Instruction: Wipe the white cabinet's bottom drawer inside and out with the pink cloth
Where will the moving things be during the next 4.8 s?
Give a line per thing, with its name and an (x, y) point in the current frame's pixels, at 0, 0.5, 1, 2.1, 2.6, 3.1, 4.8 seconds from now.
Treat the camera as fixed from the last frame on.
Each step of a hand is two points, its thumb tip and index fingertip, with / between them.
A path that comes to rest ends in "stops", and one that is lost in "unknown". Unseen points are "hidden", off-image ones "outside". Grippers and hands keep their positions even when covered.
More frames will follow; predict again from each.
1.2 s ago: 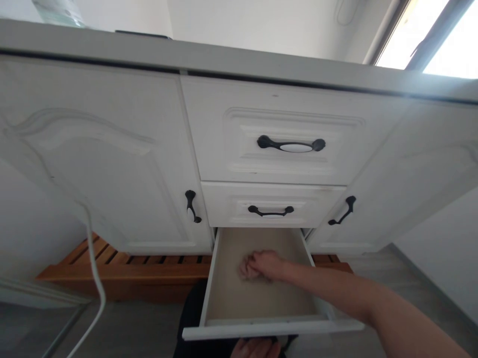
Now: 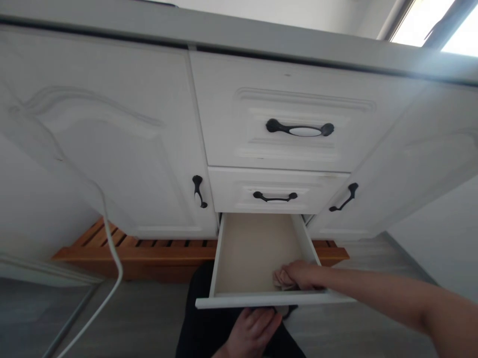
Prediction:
pink cloth: (284, 278) (261, 276) (227, 272) hidden (337, 289) (325, 245) (314, 237)
white bottom drawer with black handle: (273, 296) (266, 300) (267, 298) (267, 300) (268, 254) (265, 228) (264, 227)
left hand: (271, 332)/(279, 320) (272, 331)/(280, 318) (273, 328)/(280, 317) (269, 330)/(278, 317) (260, 276)/(273, 263) (254, 242)/(269, 227) (203, 273)/(199, 268)

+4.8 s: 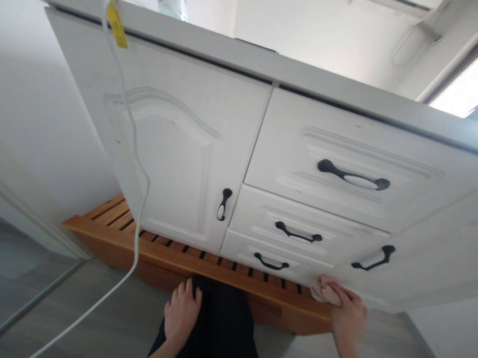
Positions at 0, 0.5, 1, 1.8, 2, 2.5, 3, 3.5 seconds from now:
pink cloth: (327, 290) (235, 243) (231, 253) (233, 262) (247, 271) (305, 271) (288, 295) (319, 345)
left hand: (195, 287)/(191, 280) (194, 288)/(190, 280) (194, 287)/(191, 280) (196, 286)/(192, 282) (196, 286)/(191, 282) (198, 285)/(192, 282) (198, 287)/(192, 283) (281, 333)/(279, 305)
right hand: (335, 290)/(327, 284) (234, 244)/(227, 235) (229, 253)/(225, 246) (227, 262)/(224, 258) (244, 271)/(245, 264) (307, 275)/(303, 266) (296, 296)/(291, 285) (327, 352)/(313, 329)

